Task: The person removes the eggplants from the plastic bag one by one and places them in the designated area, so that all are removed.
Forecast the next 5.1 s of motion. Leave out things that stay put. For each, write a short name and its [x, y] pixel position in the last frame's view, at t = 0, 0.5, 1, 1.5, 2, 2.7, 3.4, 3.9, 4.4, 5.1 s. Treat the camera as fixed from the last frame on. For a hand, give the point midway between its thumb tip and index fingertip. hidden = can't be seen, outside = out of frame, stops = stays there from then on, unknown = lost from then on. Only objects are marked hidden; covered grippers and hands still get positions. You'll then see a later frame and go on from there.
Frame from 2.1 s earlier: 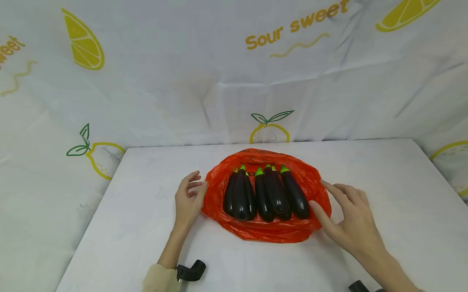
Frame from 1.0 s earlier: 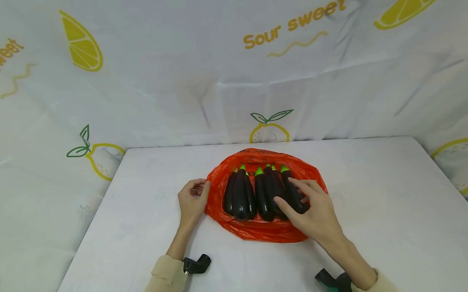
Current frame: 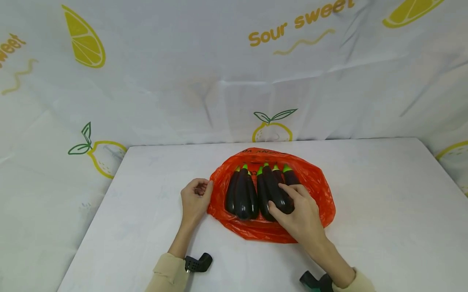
dark purple eggplant: [277, 191] [282, 191] [299, 186] [329, 177] [344, 181] [342, 188] stops
right hand: [280, 196] [289, 200] [309, 197] [340, 189] [354, 191] [351, 196] [351, 197] [354, 193] [348, 190] [300, 190]

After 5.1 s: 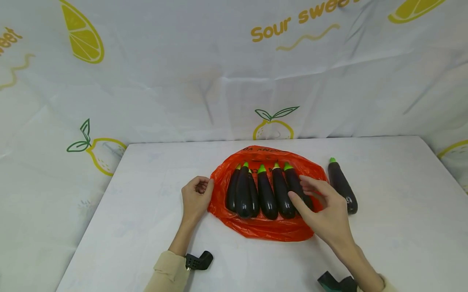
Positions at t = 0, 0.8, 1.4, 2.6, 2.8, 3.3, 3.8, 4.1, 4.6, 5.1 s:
dark purple eggplant: [244, 191] [244, 191] [244, 191] [250, 191] [252, 191] [258, 191] [272, 184] [284, 178] [301, 173] [322, 170]
right hand: [302, 188] [258, 200] [245, 204] [259, 202] [263, 202] [270, 202] [286, 196] [299, 192] [317, 188] [338, 184]

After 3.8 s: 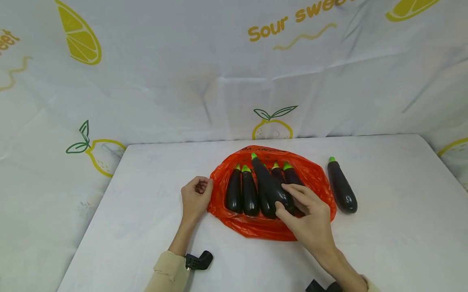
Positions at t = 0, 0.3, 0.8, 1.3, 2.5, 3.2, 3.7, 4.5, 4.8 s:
dark purple eggplant: [271, 184] [283, 178] [301, 173] [321, 170] [359, 174] [363, 183] [364, 184] [360, 185] [358, 184]
right hand: [285, 196] [298, 192] [316, 188] [338, 184] [377, 185] [381, 194] [379, 194] [375, 193] [374, 192]

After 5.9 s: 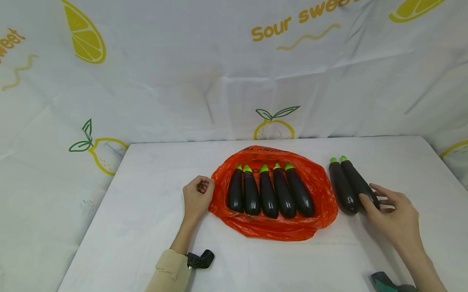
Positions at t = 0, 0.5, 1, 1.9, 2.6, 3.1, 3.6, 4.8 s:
right hand: [375, 193] [378, 192] [368, 192] [327, 197] [313, 195] [309, 198] [309, 196] [303, 196]

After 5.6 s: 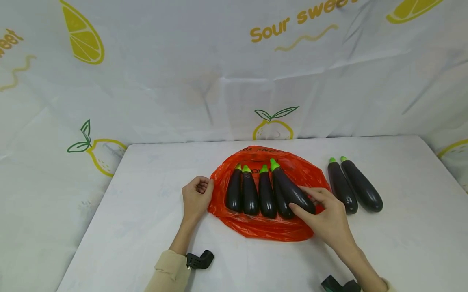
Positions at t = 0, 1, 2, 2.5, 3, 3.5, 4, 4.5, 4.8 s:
dark purple eggplant: [292, 188] [303, 185] [350, 170] [367, 168] [380, 171] [384, 177] [380, 180] [377, 182] [376, 182]
right hand: [301, 198] [312, 196] [362, 181] [381, 178] [396, 180] [402, 184] [396, 188] [394, 190] [391, 191]

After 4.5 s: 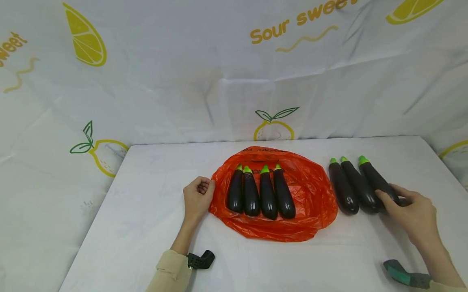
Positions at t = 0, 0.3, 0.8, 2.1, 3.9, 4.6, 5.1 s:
right hand: [395, 191] [392, 191] [390, 191] [390, 188] [395, 185] [366, 185] [340, 189]

